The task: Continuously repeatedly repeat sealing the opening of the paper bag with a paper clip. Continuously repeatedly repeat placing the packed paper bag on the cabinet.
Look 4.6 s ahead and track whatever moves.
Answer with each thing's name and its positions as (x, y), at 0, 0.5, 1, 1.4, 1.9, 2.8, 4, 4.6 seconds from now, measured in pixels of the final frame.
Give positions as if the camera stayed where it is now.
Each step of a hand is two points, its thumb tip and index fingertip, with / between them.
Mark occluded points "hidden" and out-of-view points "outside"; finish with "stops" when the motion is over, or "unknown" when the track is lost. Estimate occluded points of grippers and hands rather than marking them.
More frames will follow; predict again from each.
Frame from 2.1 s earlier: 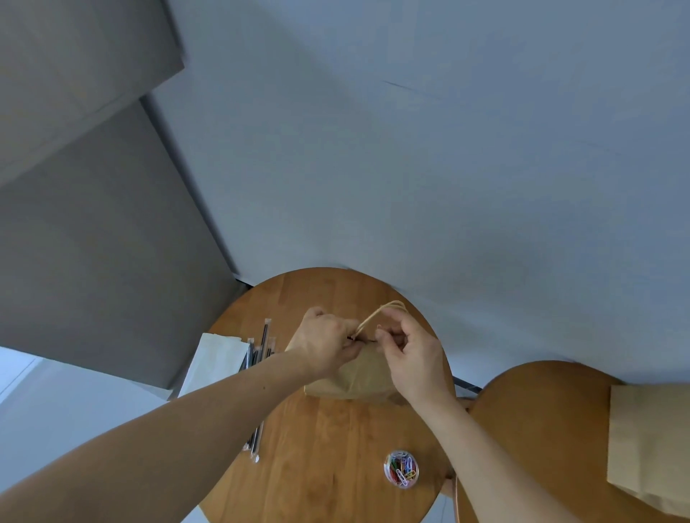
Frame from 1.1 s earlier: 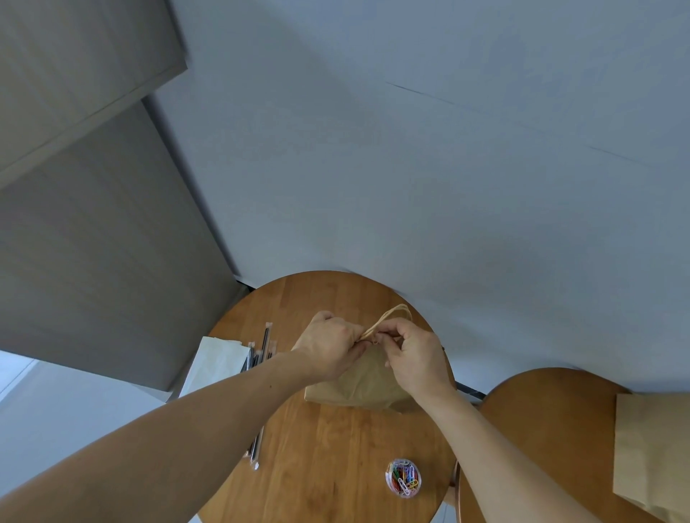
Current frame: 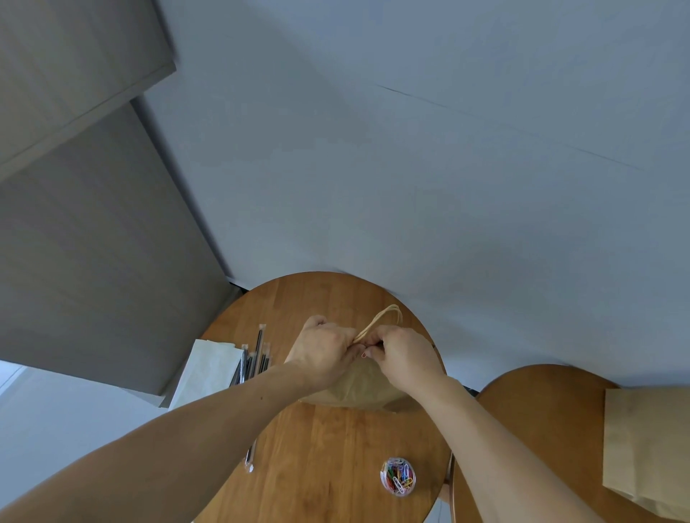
brown paper bag with red clip: (358, 385) (353, 379) (362, 385) (360, 377) (314, 349) hidden outside outside
red paper clip: (363, 353) (366, 356) (365, 366) (358, 347) (306, 290) hidden outside outside
left hand: (358, 337)/(352, 352) (336, 353)/(340, 321) (308, 367)/(317, 362) (302, 356)/(307, 354) (230, 316)/(238, 323) unknown
right hand: (364, 344)/(366, 344) (384, 351)/(382, 339) (412, 384)/(410, 362) (413, 363)/(410, 365) (394, 295)/(397, 309) unknown

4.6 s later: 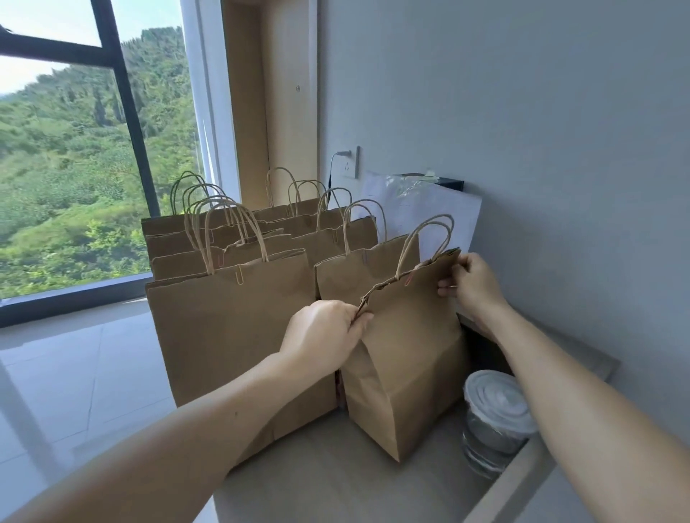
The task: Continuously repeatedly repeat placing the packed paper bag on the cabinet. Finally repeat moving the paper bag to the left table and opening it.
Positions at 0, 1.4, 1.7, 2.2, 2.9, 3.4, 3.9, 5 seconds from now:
brown paper bag with red clip: (410, 354) (411, 390) (423, 348) stops
left hand: (369, 309)/(336, 335) (441, 379)/(442, 322) outside unknown
right hand: (458, 266)/(446, 267) (500, 416)/(533, 377) outside unknown

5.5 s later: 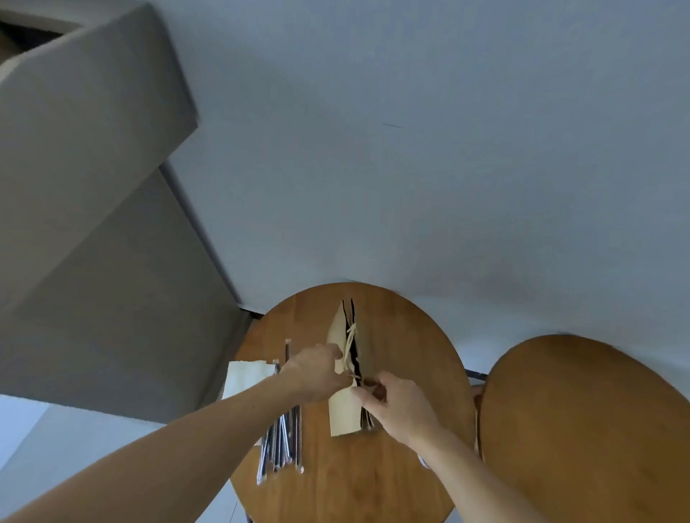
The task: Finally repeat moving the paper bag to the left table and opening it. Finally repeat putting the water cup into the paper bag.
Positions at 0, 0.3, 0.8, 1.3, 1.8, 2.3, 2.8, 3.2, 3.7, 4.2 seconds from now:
brown paper bag: (349, 372) (344, 366) (357, 369) (370, 372) (347, 386) stops
clear lidded plastic cup: outside outside outside outside outside outside outside outside (26, 106) (17, 99)
left hand: (349, 374)/(337, 360) (355, 374)/(339, 354) (331, 356)/(323, 352) (301, 346)/(298, 365) (341, 385)/(324, 348) (302, 292)/(297, 262) (177, 205)/(160, 153) outside outside outside
right hand: (353, 387)/(363, 390) (358, 375)/(364, 377) (375, 381)/(382, 382) (421, 375)/(426, 367) (372, 391)/(400, 349) (390, 331)/(393, 295) (270, 229)/(270, 187) (26, 93)/(28, 44) outside/(3, 55) outside

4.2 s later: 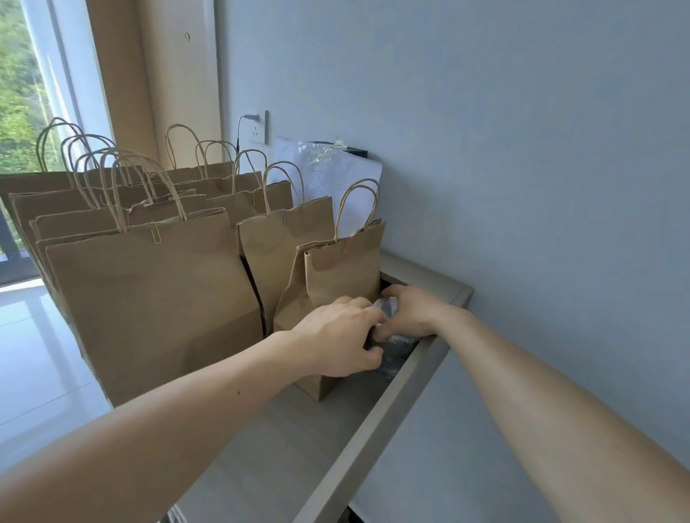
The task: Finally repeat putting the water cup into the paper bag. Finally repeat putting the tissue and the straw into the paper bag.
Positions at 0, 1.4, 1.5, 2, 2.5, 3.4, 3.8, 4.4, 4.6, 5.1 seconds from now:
clear lidded plastic cup: (392, 334) outside outside outside outside outside outside outside outside outside
left hand: (381, 347)/(384, 320) outside outside outside outside outside outside outside outside outside
right hand: (371, 341)/(380, 293) outside outside outside outside outside outside outside outside outside

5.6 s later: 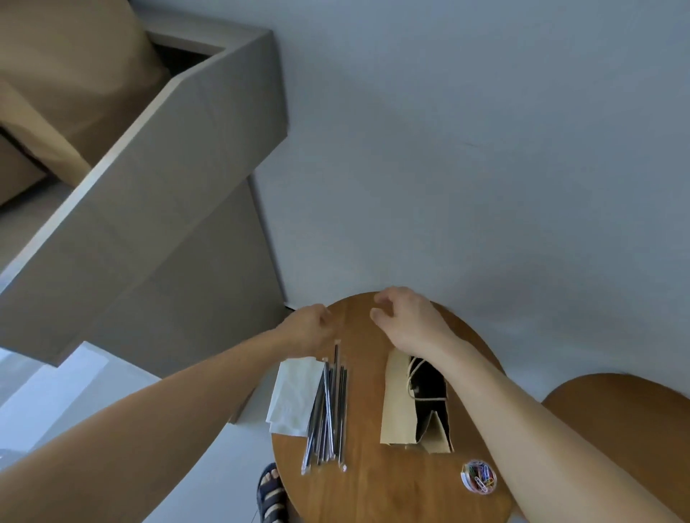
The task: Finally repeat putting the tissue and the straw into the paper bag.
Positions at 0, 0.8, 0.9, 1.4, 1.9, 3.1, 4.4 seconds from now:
white tissue: (295, 396) (293, 385) (293, 386) (302, 374) (301, 370) (310, 359) (337, 350)
wrapped black straw: hidden hidden hidden (332, 400) (332, 400) (345, 383) (337, 361)
left hand: (334, 329)/(329, 338) (274, 368)/(281, 366) (274, 367)/(281, 365) (279, 365)/(282, 362) (305, 363)/(304, 362) (312, 361)/(312, 359) (344, 346)/(346, 345)
right hand: (372, 305)/(373, 292) (309, 389)/(315, 402) (310, 388)/(315, 403) (311, 381)/(315, 385) (320, 362)/(320, 362) (344, 380)/(348, 375) (355, 330)/(357, 335)

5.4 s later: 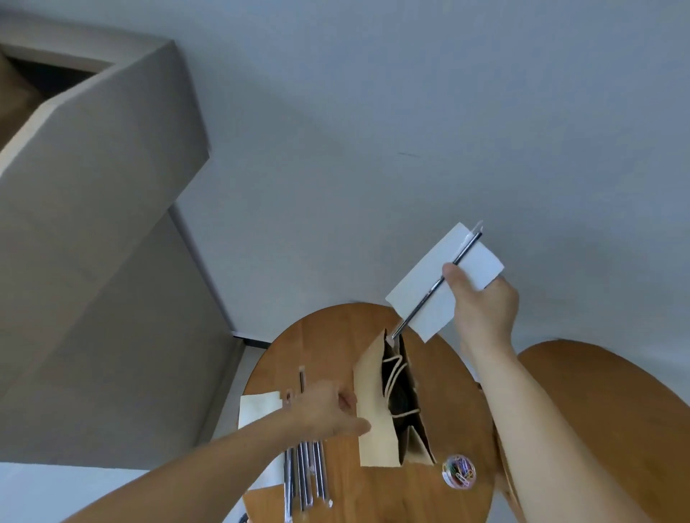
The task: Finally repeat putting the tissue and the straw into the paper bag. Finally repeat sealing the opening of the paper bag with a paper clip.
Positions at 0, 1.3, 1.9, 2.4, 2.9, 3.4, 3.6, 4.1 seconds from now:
white tissue: (443, 281) (384, 367) (385, 421) (378, 416) (384, 414) (401, 411) hidden hidden
wrapped black straw: (438, 284) (389, 367) (391, 417) (385, 414) (392, 408) (400, 410) hidden hidden
left hand: (371, 432)/(356, 411) (357, 386)/(355, 406) (350, 389)/(347, 401) (341, 388)/(339, 400) (356, 382)/(350, 388) (384, 406)/(379, 397) (400, 440)/(395, 410) (389, 403)/(390, 416)
right hand: (446, 266)/(451, 265) (381, 344)/(385, 351) (377, 393)/(380, 395) (369, 394)/(374, 395) (387, 384)/(386, 387) (416, 349)/(418, 351) (415, 362)/(403, 375) (410, 377)/(397, 376)

